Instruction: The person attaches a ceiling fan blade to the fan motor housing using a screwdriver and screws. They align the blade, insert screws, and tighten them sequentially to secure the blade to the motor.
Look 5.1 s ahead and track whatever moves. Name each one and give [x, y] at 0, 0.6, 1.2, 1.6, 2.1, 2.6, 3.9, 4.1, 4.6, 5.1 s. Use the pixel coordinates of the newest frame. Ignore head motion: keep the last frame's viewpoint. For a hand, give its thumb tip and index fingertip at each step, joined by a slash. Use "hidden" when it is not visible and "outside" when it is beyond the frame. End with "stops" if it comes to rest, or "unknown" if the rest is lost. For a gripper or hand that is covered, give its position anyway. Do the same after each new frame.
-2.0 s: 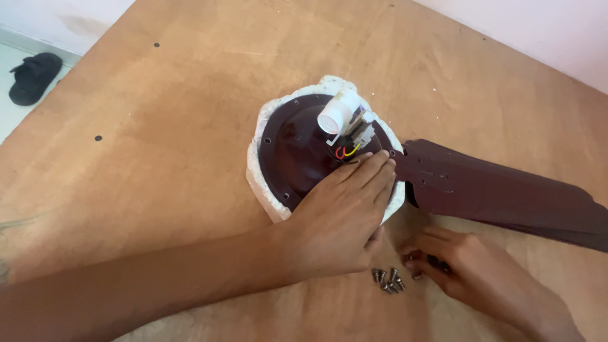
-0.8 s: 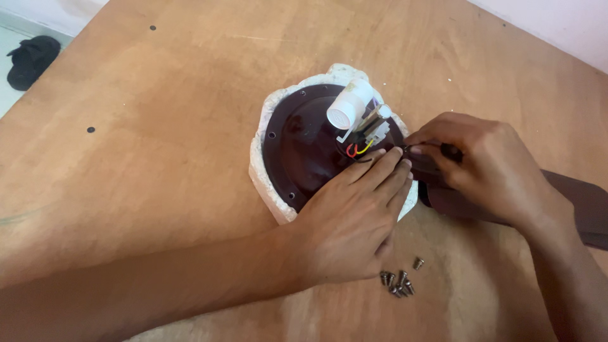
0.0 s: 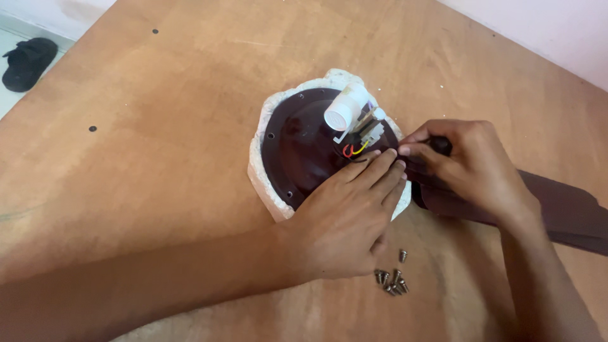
black-handled screwdriver: [438, 145] [447, 146] [441, 145] [449, 147] [448, 147] [446, 147] [481, 109] [482, 108] [477, 106] [476, 102]
left hand: [378, 235]/[394, 174] [376, 237]/[393, 174] [376, 238]/[395, 173] [374, 236]/[395, 173] [376, 236]/[395, 173] [375, 239]/[395, 173] [387, 222]/[394, 178] stops
right hand: [405, 148]/[406, 145] [416, 151]/[405, 140] [407, 149]/[411, 149] [411, 151]/[407, 141] [412, 152]/[405, 142] [410, 152]/[406, 142] [496, 88]/[513, 68] [494, 89]/[513, 51] [511, 89]/[514, 40] [514, 87]/[521, 51]

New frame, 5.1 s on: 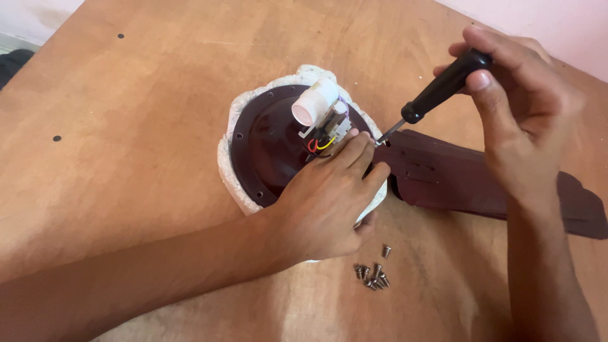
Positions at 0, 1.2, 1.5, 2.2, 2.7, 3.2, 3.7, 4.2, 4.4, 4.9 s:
black-handled screwdriver: [438, 92] [444, 106] [439, 100] [438, 98] [439, 97] [441, 96] [439, 98] stops
right hand: [473, 75]/[476, 39] [466, 88]/[511, 70] [475, 80]/[498, 63] [478, 72]/[492, 59] [481, 72]/[490, 53] [484, 72]/[491, 53] [482, 73]/[492, 58] [480, 73]/[494, 56] [484, 72]/[492, 57] [476, 79]/[490, 62]

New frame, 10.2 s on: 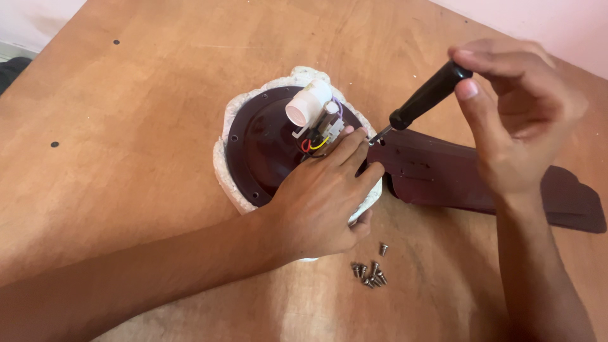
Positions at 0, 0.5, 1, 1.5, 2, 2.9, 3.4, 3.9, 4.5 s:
right hand: [460, 80]/[468, 59] [456, 79]/[472, 64] [450, 83]/[473, 65] [458, 82]/[474, 65] [451, 82]/[476, 65] [459, 79]/[468, 65] [452, 86]/[475, 66] [460, 81]/[465, 67] [445, 92]/[467, 65]

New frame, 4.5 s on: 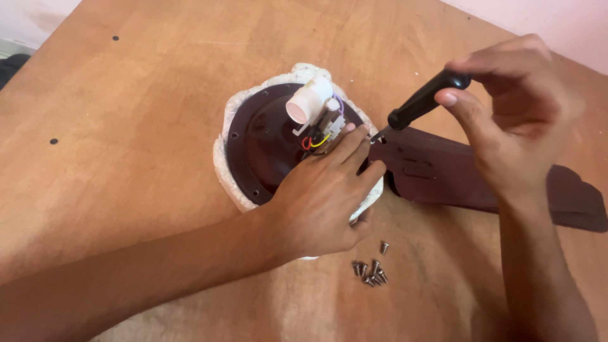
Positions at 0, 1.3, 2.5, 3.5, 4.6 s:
left hand: [361, 214]/[367, 171] [360, 213]/[367, 172] [359, 215]/[371, 168] [364, 211]/[372, 170] [346, 231]/[378, 177]
right hand: [446, 88]/[468, 61] [439, 90]/[452, 64] [448, 89]/[450, 62] [447, 85]/[450, 58] [449, 198]/[419, 169]

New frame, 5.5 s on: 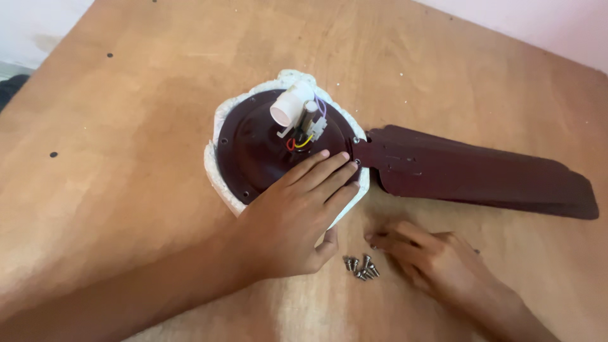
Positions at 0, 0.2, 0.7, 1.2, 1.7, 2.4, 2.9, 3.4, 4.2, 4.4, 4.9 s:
black-handled screwdriver: hidden [436, 257] [397, 160] [396, 172] [403, 168] [405, 164] [413, 168] [468, 137] [428, 126] [427, 128] [423, 126]
silver screw: [372, 245] [389, 232] [352, 159] [354, 159] [357, 162] [364, 163] [373, 165] [368, 168] stops
left hand: [328, 232]/[354, 181] [329, 233]/[348, 188] [325, 238]/[340, 188] [329, 240]/[346, 187] [332, 240]/[347, 188] [338, 234]/[357, 192] [348, 235]/[360, 199] [328, 240]/[354, 197] stops
right hand: [399, 261]/[377, 243] [412, 249]/[395, 234] [366, 159]/[352, 145] [378, 167]/[359, 153] [370, 165]/[361, 151] [369, 165]/[372, 154] [374, 171]/[372, 159] [461, 145]/[454, 108] [449, 110]/[440, 90] [442, 111]/[431, 94] [456, 113]/[435, 73]

